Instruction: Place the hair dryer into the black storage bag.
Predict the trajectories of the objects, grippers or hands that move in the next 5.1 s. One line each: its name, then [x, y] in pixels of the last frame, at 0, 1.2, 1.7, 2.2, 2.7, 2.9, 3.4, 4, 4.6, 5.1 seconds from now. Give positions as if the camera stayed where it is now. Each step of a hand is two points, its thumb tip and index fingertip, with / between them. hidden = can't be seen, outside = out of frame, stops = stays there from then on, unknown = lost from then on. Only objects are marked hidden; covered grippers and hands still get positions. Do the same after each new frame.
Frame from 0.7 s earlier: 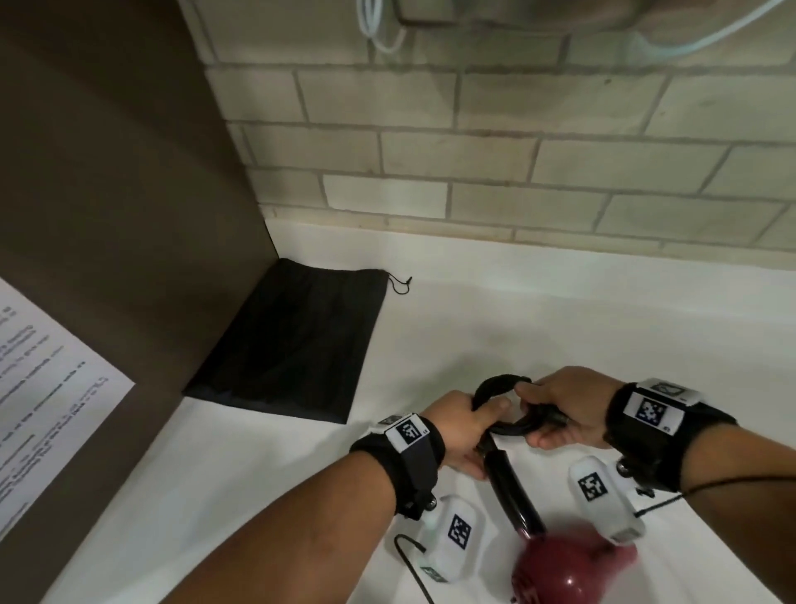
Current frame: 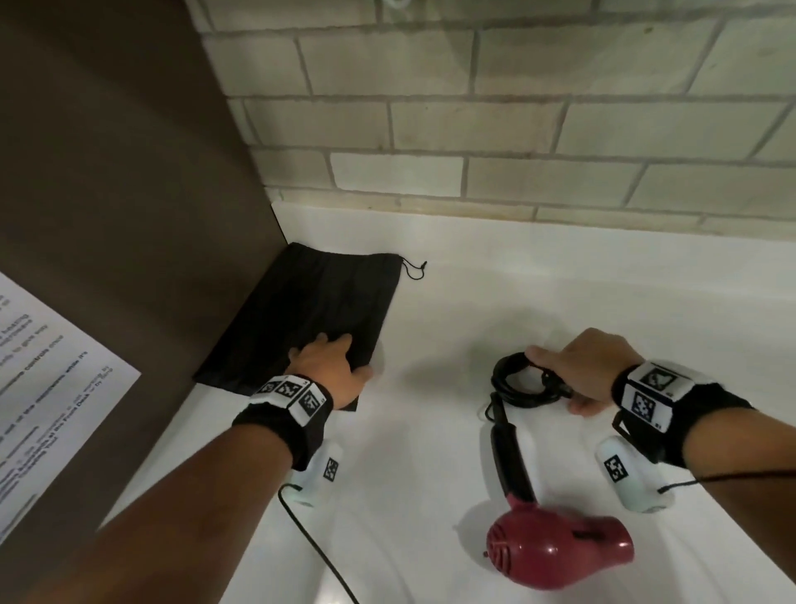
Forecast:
red hair dryer with black handle and coiled cord: [537, 529] [538, 531] [538, 531] [538, 531] [538, 531] [545, 529] [519, 571] [492, 514] [467, 432] [513, 441]
black drawstring storage bag: [308, 319] [339, 355] [409, 366] [377, 358] [331, 384] [340, 386] [379, 400] [388, 402] [455, 374] [469, 391]
left hand: [369, 370]/[347, 337] [487, 369]/[454, 354] [440, 359]/[407, 349] [279, 314]/[322, 319] [271, 311]/[317, 268] [284, 316]/[328, 276] [339, 334]/[373, 299] [349, 346]/[385, 309] [392, 401]/[455, 297] [481, 442]/[541, 323]
right hand: [523, 349]/[558, 383] [557, 336]/[581, 357] [487, 305]/[523, 336] [469, 309]/[482, 337] [516, 395]/[491, 405] [571, 400]/[554, 399] [604, 520]/[532, 493] [612, 544]/[572, 526] [618, 589]/[594, 554] [509, 419]/[509, 434]

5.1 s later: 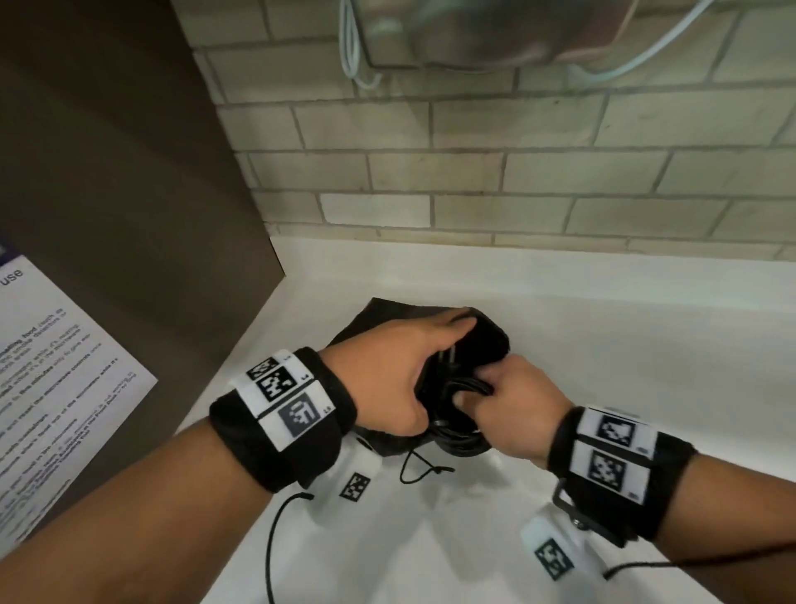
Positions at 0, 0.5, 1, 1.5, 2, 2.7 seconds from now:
black drawstring storage bag: [410, 355] [424, 350] [434, 387] [399, 357] [284, 315] [310, 321]
left hand: [433, 409]/[477, 318] [452, 426]/[500, 342] [425, 479]/[438, 396] [413, 440]/[410, 421] [208, 267]/[223, 267] [271, 237]/[277, 241]
right hand: [461, 397]/[461, 409] [465, 440]/[501, 401] [530, 367]/[560, 378] [446, 326]/[450, 331] [314, 240]/[327, 256] [339, 279]/[334, 292]

